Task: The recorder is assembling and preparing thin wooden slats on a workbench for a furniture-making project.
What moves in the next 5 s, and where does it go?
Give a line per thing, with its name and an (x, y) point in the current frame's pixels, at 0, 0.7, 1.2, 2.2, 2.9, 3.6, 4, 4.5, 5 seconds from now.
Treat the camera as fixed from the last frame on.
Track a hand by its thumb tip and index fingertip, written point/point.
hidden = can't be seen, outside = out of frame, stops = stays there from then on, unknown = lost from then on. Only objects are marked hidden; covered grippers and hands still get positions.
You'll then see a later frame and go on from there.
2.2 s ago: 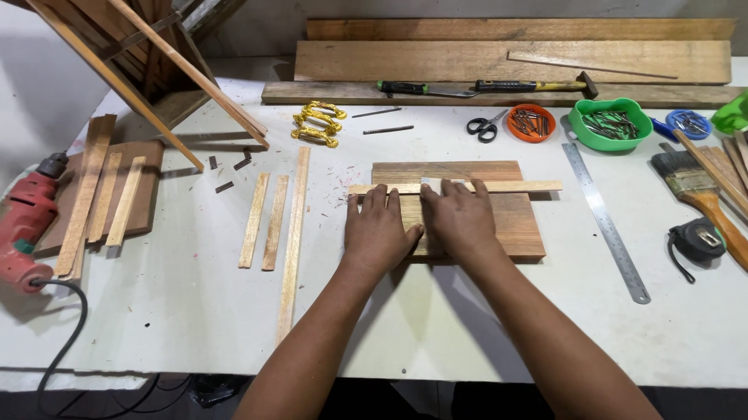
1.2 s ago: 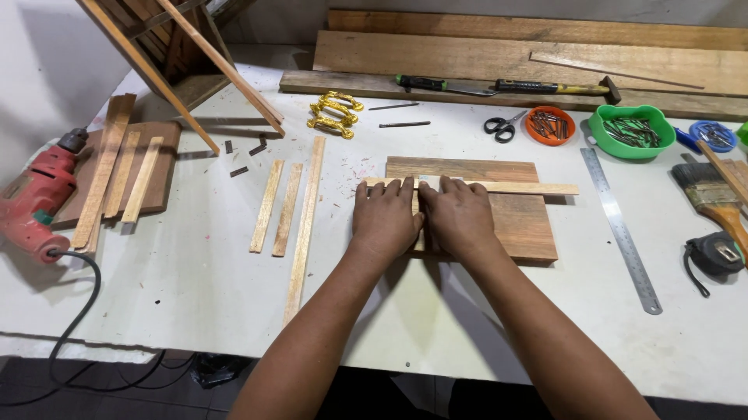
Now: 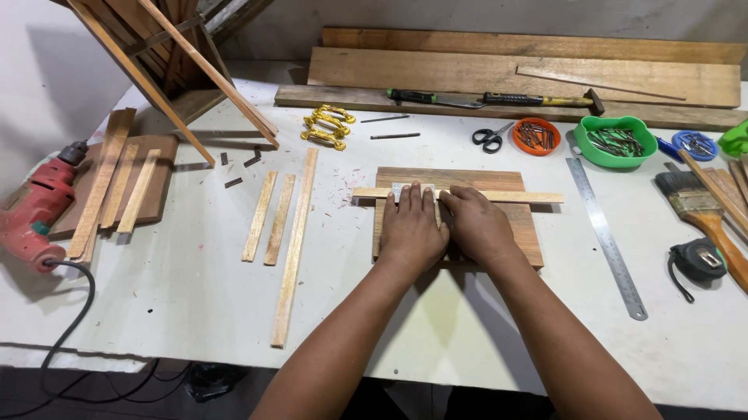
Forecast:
small folded sandpaper piece: (413, 190) (410, 192) (391, 193) (366, 194) (425, 199) (408, 197) (430, 197) (379, 194) (438, 197)
left hand: (445, 224)/(426, 186) (445, 228)/(424, 190) (439, 231)/(404, 186) (415, 233)/(372, 186) (462, 239)/(434, 192) (455, 235)/(418, 188) (465, 236)/(441, 190) (425, 224)/(387, 186) (473, 237)/(448, 195)
right hand: (445, 209)/(444, 196) (448, 213)/(442, 195) (450, 207)/(451, 197) (463, 209)/(459, 196) (456, 209)/(456, 199) (464, 209)/(459, 198) stops

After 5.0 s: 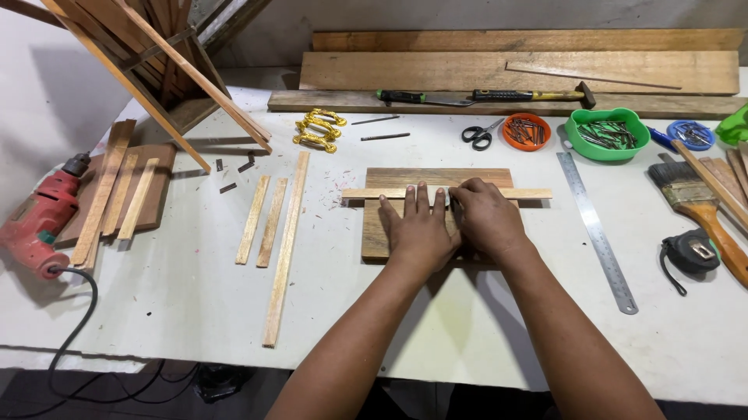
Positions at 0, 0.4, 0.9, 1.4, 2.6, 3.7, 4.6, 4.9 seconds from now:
small folded sandpaper piece: (429, 194) (359, 193) (434, 191) (370, 194) (376, 193) (393, 193) (442, 193) (476, 191)
left hand: (464, 232)/(440, 191) (400, 220)/(365, 186) (459, 224)/(442, 187) (412, 225)/(376, 186) (420, 224)/(384, 186) (437, 223)/(402, 186) (452, 236)/(438, 191) (466, 236)/(429, 192)
right hand: (459, 205)/(453, 192) (456, 203)/(457, 194) (463, 205)/(455, 189) (462, 202)/(460, 194) (467, 206)/(462, 193) (471, 201)/(465, 187) (443, 206)/(447, 192) (466, 216)/(480, 193)

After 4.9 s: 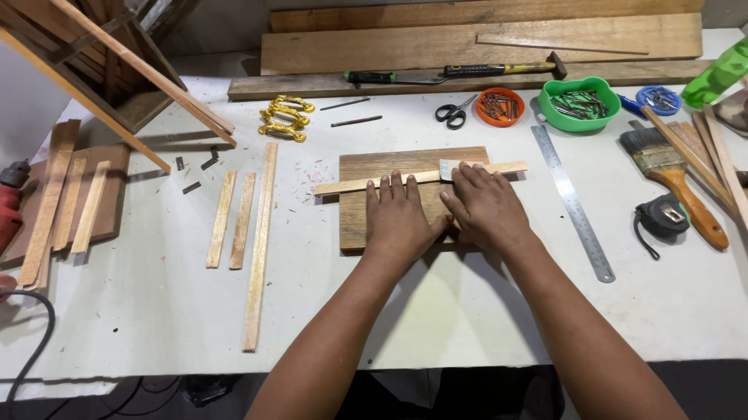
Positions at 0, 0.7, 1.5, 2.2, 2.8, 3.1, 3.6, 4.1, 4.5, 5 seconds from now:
long thin wooden slat: (421, 177) (425, 177) (423, 177) (419, 178) (423, 177) (425, 163) (423, 159) (423, 167) stops
small folded sandpaper piece: (455, 170) (430, 173) (445, 173) (426, 197) (441, 202) (441, 202) (441, 202) (441, 202) (429, 210) (415, 173)
left hand: (446, 217)/(406, 174) (420, 208)/(408, 174) (428, 206)/(410, 177) (391, 196)/(388, 175) (390, 186)/(387, 179) (391, 166)/(388, 155) (389, 165)/(384, 156) (398, 172)/(391, 160) (426, 220)/(418, 204) (418, 184)/(408, 160)
right hand: (445, 197)/(458, 173) (422, 198)/(428, 177) (441, 202)/(443, 174) (434, 198)/(433, 184) (448, 179)/(446, 172) (454, 160)/(454, 158) (443, 165)/(443, 154) (442, 171)/(440, 157) (436, 215)/(437, 198) (437, 188)/(431, 172)

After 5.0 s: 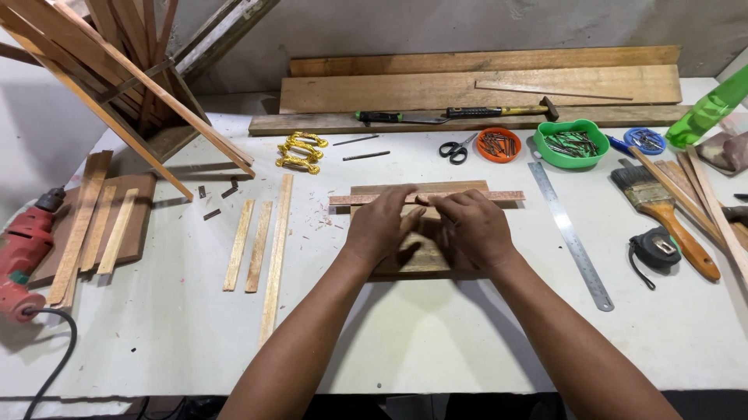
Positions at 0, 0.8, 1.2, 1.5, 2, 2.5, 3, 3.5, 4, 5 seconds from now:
small folded sandpaper piece: (418, 201) (472, 191) (468, 187) (418, 191) (495, 189) (415, 192) (483, 188) (408, 195) (407, 193) (357, 198)
left hand: (422, 211)/(412, 189) (419, 224)/(399, 194) (416, 221)/(397, 192) (414, 219)/(398, 196) (410, 220)/(394, 193) (407, 219)/(396, 190) (402, 223)/(398, 190) (396, 218)/(404, 197) (426, 223)/(413, 191) (387, 218)/(359, 190)
right hand: (439, 215)/(434, 200) (479, 203)/(474, 190) (470, 201)/(467, 186) (428, 205)/(419, 192) (506, 201)/(498, 188) (424, 208)/(416, 196) (486, 201)/(484, 194) (422, 204)/(419, 194) (442, 208)/(435, 196) (440, 212)/(435, 201)

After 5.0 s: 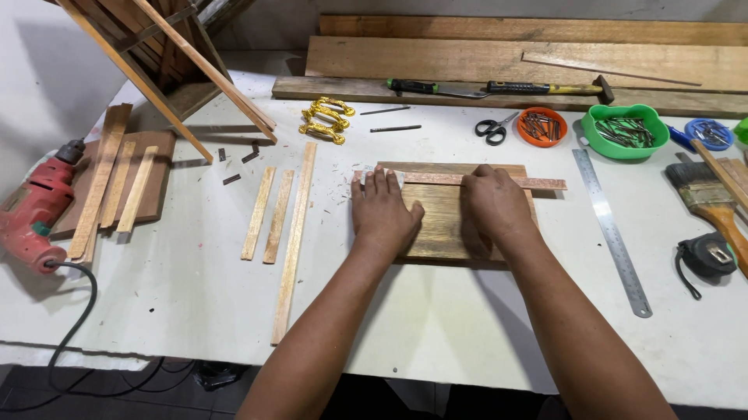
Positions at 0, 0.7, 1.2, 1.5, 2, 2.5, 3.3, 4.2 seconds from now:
small folded sandpaper piece: (386, 178) (381, 183) (438, 179) (403, 180) (408, 181) (398, 181) (442, 184) (426, 196)
left hand: (416, 201)/(388, 170) (403, 204)/(377, 173) (467, 205)/(447, 174) (431, 203)/(408, 173) (448, 207)/(414, 174) (429, 202)/(403, 175) (472, 212)/(451, 181) (429, 207)/(417, 181)
right hand: (473, 200)/(468, 187) (476, 197)/(468, 184) (470, 194)/(467, 183) (470, 198)/(469, 185) (470, 197)/(466, 185) (477, 202)/(467, 185) (475, 197)/(469, 183) (443, 199)/(452, 192)

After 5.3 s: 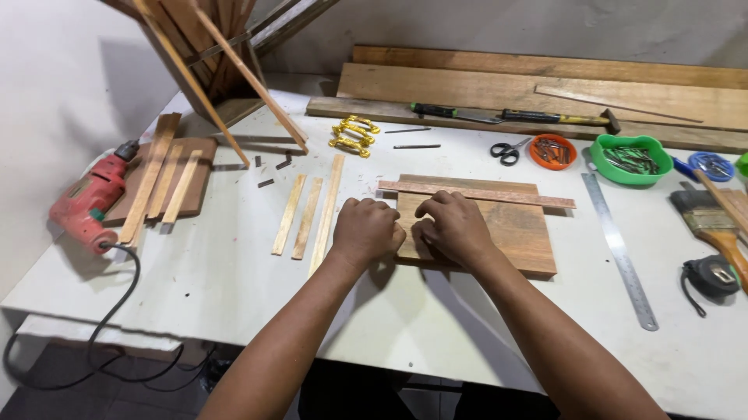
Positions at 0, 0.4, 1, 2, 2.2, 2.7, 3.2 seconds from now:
small folded sandpaper piece: (385, 220) (360, 226) stops
left hand: (395, 226)/(387, 227) (441, 194)/(437, 193) (446, 191)/(442, 184) (443, 192)/(439, 188) (441, 190)/(438, 187) (434, 191)/(439, 187) (444, 191)/(452, 176)
right hand: (420, 226)/(423, 216) (493, 195)/(496, 190) (495, 187)/(496, 185) stops

